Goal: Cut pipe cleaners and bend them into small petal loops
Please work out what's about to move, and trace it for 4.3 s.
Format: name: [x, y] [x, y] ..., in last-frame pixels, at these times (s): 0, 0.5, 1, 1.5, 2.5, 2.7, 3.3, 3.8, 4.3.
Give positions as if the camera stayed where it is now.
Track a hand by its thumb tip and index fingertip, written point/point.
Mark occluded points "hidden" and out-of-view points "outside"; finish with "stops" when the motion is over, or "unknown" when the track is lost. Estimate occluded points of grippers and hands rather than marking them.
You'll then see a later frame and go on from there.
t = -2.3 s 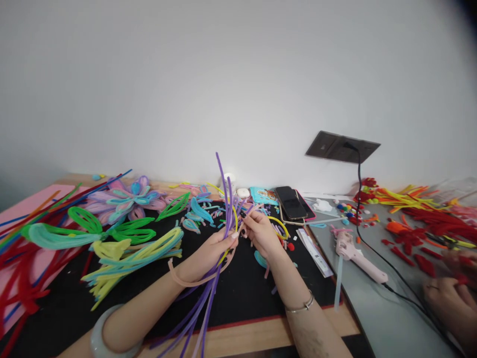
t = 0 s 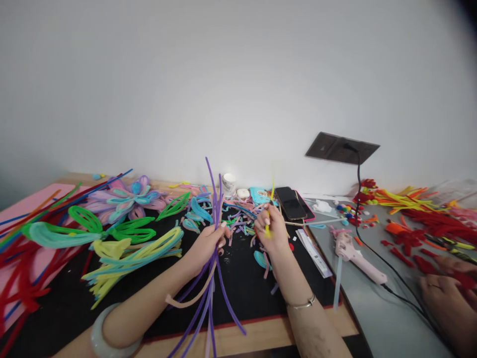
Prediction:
yellow pipe cleaner: [269, 214] [239, 239] [236, 251] [219, 263] [216, 288] [211, 283] [215, 276] [214, 273] [221, 275]
left hand: [228, 222]/[229, 237] [224, 216]/[226, 227] [225, 218]/[228, 229] [225, 218]/[222, 230] [239, 235]/[233, 251] [232, 225]/[229, 244] [226, 219]/[228, 229] [226, 219]/[220, 233] [230, 224]/[227, 236]
right hand: [268, 203]/[267, 208] [231, 228]/[230, 236] [224, 239]/[225, 251] [222, 255]/[227, 262] [252, 209]/[250, 218] [273, 201]/[274, 211] [224, 238]/[223, 255] [220, 239]/[218, 257] [233, 221]/[228, 222]

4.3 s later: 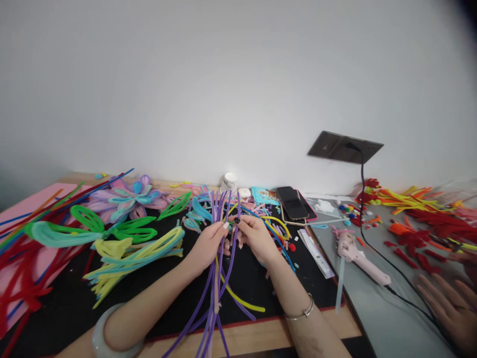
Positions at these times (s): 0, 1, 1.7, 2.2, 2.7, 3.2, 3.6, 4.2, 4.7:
bundle of mostly purple pipe cleaners: [218, 261] [217, 262] [222, 268] [226, 264] [234, 254] [234, 234] [221, 255] [214, 261] [223, 263]
yellow pipe cleaner: [222, 275] [218, 290] [206, 303] [215, 296] [223, 286] [218, 279] [221, 276] [226, 264] hidden
left hand: [232, 224]/[229, 235] [235, 226]/[232, 235] [244, 241]/[239, 254] [250, 245]/[248, 250] [251, 247]/[251, 242] [238, 225]/[231, 246] [228, 219]/[223, 231] [230, 222]/[222, 234] [252, 254]/[253, 231]
right hand: [235, 221]/[230, 222] [235, 224]/[240, 226] [233, 224]/[233, 228] [253, 208]/[252, 224] [266, 203]/[265, 220] [265, 207]/[265, 223] [223, 255]/[216, 255] [244, 265]/[225, 258] [239, 236]/[245, 249]

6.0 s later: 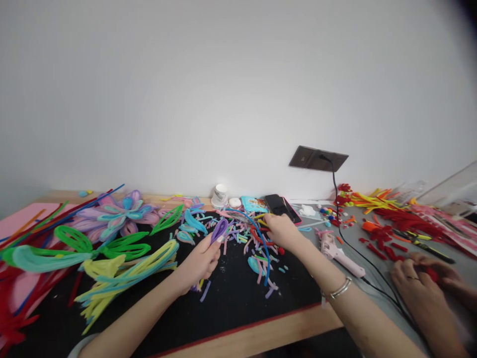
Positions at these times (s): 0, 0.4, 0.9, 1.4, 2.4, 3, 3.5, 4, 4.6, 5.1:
bundle of mostly purple pipe cleaners: [215, 239] [210, 237] [208, 232] [206, 228] [223, 239] [219, 237] [160, 255] [164, 261] [135, 273] [135, 273]
red and yellow handled scissors: [266, 231] [289, 202] [278, 221] [251, 271] hidden hidden hidden [286, 252] [269, 231] [264, 221]
right hand: [272, 227]/[266, 222] [299, 197]/[294, 200] [274, 241]/[270, 231] [264, 262]/[241, 294] unknown

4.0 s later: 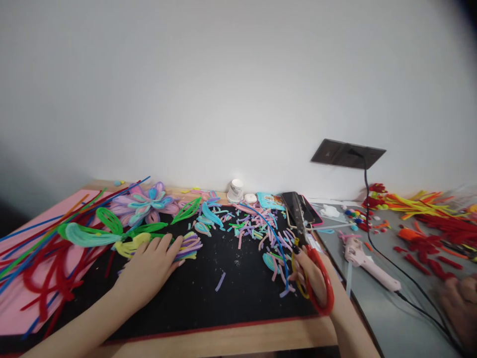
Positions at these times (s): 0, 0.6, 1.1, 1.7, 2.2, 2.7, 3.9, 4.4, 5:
bundle of mostly purple pipe cleaners: [183, 249] [157, 257] stops
red and yellow handled scissors: [306, 254] [286, 230] [282, 218] [270, 216] [264, 220] [264, 268] [284, 251] [281, 242] [281, 242]
blue pipe cleaner: [273, 232] [273, 232] [273, 232] [246, 252] [244, 232] [216, 209] [180, 226] hidden hidden
left hand: [178, 258]/[183, 240] [174, 249]/[185, 230] [223, 236]/[228, 211] [250, 226]/[254, 235] [250, 231]/[250, 244] [223, 214]/[226, 226] [180, 233]/[185, 222] [174, 255]/[187, 239] [168, 260]/[182, 249]
right hand: [293, 259]/[293, 267] [286, 238]/[289, 239] [283, 229]/[288, 228] [257, 231]/[262, 221] [250, 231]/[258, 224] [272, 257]/[254, 285] [276, 242]/[281, 249] [248, 226]/[245, 222] [143, 244]/[145, 241]

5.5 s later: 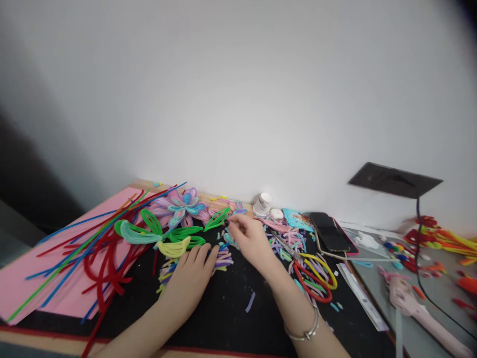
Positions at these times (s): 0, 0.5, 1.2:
right hand: [229, 225]/[224, 226] [286, 234]/[282, 239] [254, 228]/[252, 235]

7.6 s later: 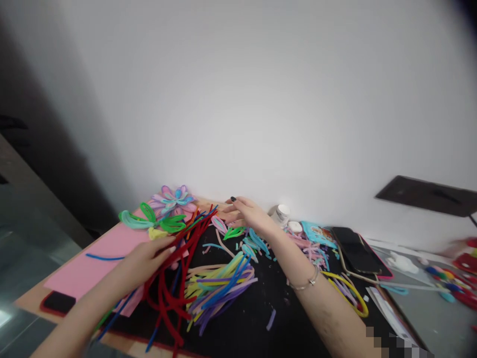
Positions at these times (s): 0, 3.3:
bunch of long red, blue and green pipe cleaners: [170, 266] [181, 263]
left hand: [173, 247]/[182, 242] [191, 264]/[182, 282]
right hand: [231, 201]/[227, 204] [286, 263]/[278, 272]

